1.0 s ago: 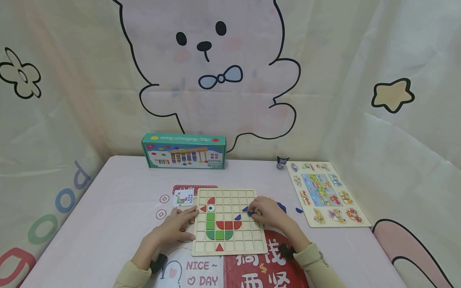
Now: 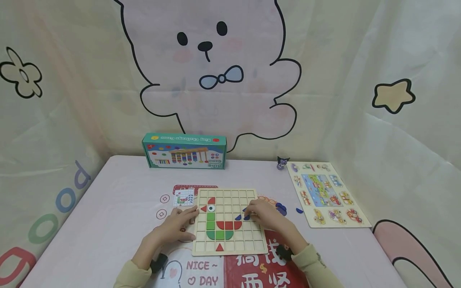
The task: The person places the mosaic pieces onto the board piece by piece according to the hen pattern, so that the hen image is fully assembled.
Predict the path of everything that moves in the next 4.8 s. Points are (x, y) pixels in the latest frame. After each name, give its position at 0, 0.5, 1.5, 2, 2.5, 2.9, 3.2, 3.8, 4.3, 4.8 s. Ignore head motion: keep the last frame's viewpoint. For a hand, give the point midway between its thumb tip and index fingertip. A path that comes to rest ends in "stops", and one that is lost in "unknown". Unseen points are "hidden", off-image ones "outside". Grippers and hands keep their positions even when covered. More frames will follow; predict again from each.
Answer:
blue petal-shaped mosaic piece: hidden hidden (276, 210) (275, 210) (272, 211) (271, 212) (271, 211) (259, 216) (250, 222) (247, 225)
right hand: (251, 218) (260, 217) (277, 218) (277, 217) (273, 217) (274, 218) (273, 217) (261, 219) (252, 225) (249, 228)

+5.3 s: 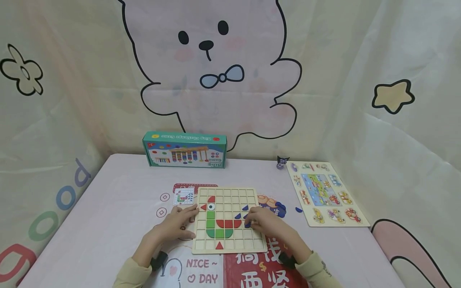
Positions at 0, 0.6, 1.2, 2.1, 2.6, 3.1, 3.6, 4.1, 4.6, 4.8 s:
blue petal-shaped mosaic piece: hidden hidden hidden (279, 204) (273, 203) (265, 204) (259, 207) stops
right hand: (251, 227) (261, 218) (275, 213) (279, 206) (275, 206) (267, 207) (261, 210) stops

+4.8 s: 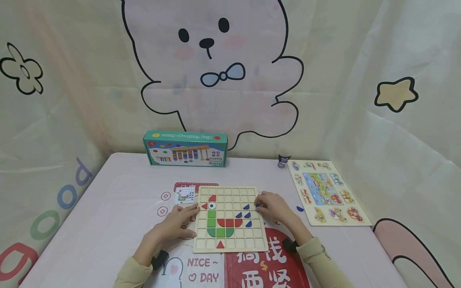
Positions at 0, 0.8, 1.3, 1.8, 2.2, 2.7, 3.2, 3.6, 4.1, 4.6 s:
blue petal-shaped mosaic piece: hidden hidden hidden hidden (283, 206) (279, 210) (272, 211) (263, 211) (257, 213) (253, 214)
right hand: (259, 209) (254, 208) (263, 209) (278, 206) (284, 212) (284, 216) (275, 215) (266, 215) (259, 215) (257, 216)

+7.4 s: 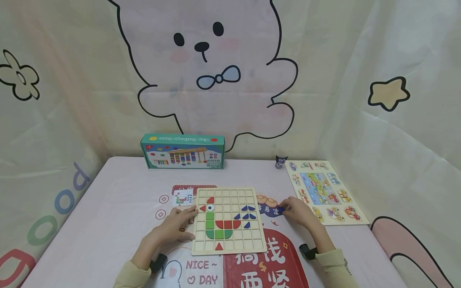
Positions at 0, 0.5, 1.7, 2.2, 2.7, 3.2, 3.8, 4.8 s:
blue petal-shaped mosaic piece: (282, 208) (278, 211) (261, 219) (256, 223) stops
right hand: (286, 212) (284, 214) (263, 222) (258, 225) (257, 226) (262, 224) (277, 219) (299, 211)

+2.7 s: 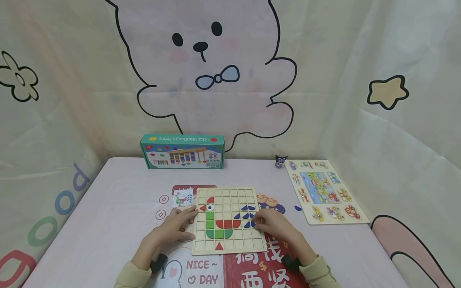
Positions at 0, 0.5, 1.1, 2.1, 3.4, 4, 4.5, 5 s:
blue petal-shaped mosaic piece: (297, 208) (297, 208) hidden (299, 208) (280, 215) (268, 223) (259, 230) (255, 233)
right hand: (257, 226) (262, 223) (276, 219) (299, 211) (284, 219) (270, 226) (262, 233) (259, 235)

